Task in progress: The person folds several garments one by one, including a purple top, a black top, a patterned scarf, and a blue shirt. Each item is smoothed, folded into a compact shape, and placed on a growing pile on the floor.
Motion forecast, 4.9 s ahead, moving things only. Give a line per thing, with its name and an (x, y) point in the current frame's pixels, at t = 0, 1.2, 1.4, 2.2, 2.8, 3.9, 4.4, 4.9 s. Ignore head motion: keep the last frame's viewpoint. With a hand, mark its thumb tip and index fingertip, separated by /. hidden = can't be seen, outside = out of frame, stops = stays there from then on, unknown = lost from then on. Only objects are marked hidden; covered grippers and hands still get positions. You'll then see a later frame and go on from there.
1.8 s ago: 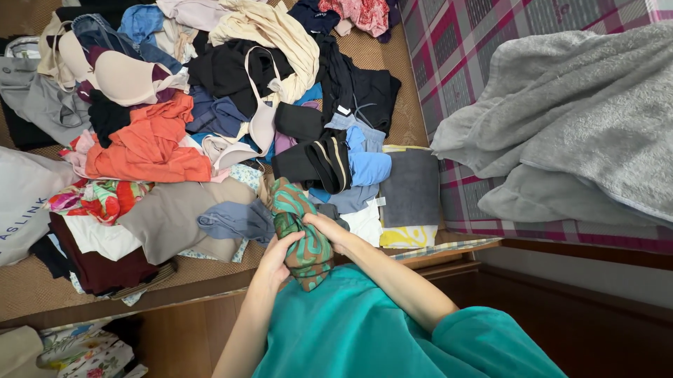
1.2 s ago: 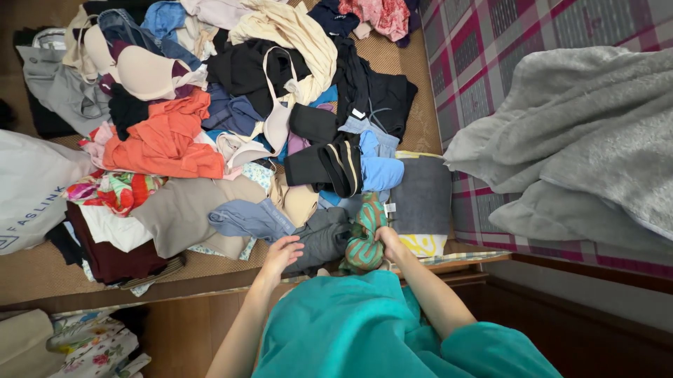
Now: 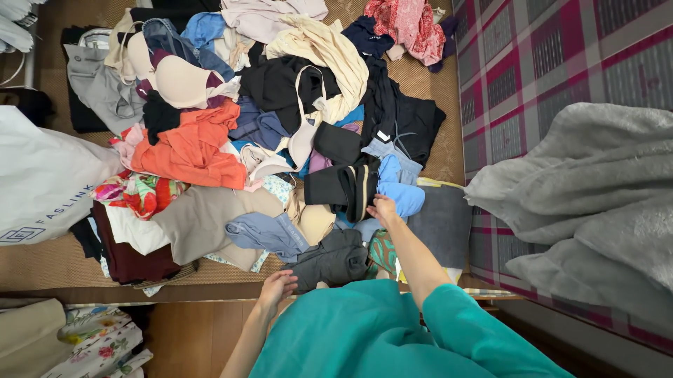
light blue shirt: (399, 193) (402, 199) (399, 216) (387, 252) (326, 237) (316, 249) (326, 286) (335, 256)
left hand: (290, 271)/(297, 265) (288, 275)/(294, 269) (288, 279)/(295, 275) (281, 295)/(288, 290) (327, 238)/(323, 219) (257, 276)/(265, 275) (328, 289)/(321, 245) (303, 268)/(307, 260)
right hand: (368, 192)/(366, 182) (403, 198)/(397, 191) (415, 236)/(403, 225) (398, 251)/(405, 252) (364, 258)/(354, 249) (397, 243)/(386, 234) (341, 265)/(333, 263) (361, 258)/(358, 247)

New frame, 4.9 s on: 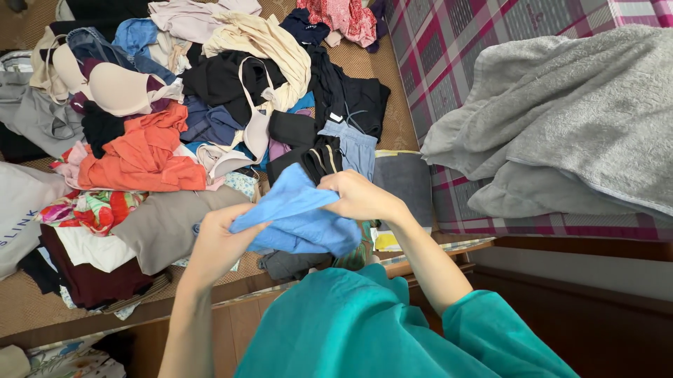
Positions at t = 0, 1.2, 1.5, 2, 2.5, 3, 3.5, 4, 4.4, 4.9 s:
light blue shirt: (298, 215) (275, 204) (304, 209) (235, 189) (285, 216) (266, 227) (326, 227) (295, 217) (265, 191) (281, 198)
left hand: (267, 225)/(270, 219) (236, 231)/(219, 182) (251, 216)/(257, 203) (157, 194)/(159, 196) (203, 261)/(204, 247) (170, 231)/(201, 207) (266, 258)/(273, 252) (205, 234)/(204, 209) (114, 226)/(123, 211) (186, 188)/(177, 207)
right hand: (318, 209)/(315, 202) (305, 197)/(298, 186) (264, 217)/(256, 183) (328, 172)/(319, 162) (349, 190)/(340, 183) (325, 219)/(309, 216) (376, 170)/(371, 171) (378, 185)/(370, 159) (397, 174)/(391, 172) (378, 225)/(371, 232)

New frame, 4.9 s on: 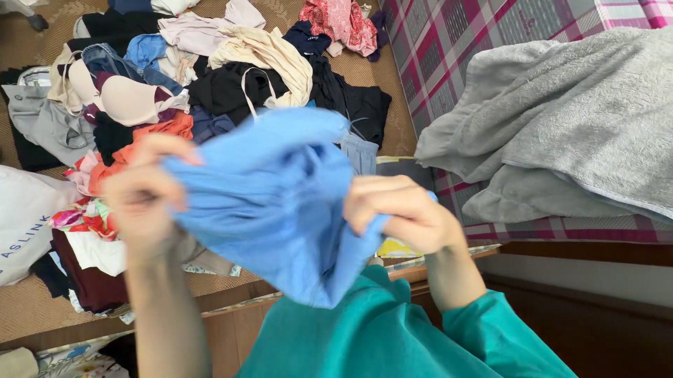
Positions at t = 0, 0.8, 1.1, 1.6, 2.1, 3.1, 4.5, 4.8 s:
light blue shirt: (279, 200) (343, 191) (348, 235) (303, 196) (320, 231) (313, 185) (364, 230) (368, 241)
left hand: (189, 191)/(181, 209) (314, 220)/(307, 203) (326, 238)/(312, 237) (291, 196)/(291, 185) (274, 176)/(287, 165) (292, 184)/(284, 162) (268, 225)/(270, 215) (269, 237)/(273, 230)
right hand: (371, 225)/(366, 232) (349, 148)/(344, 137) (298, 178)/(289, 172) (312, 232)/(292, 171) (312, 218)/(306, 194) (357, 179)/(334, 175) (362, 222)/(367, 219) (358, 239)/(367, 211)

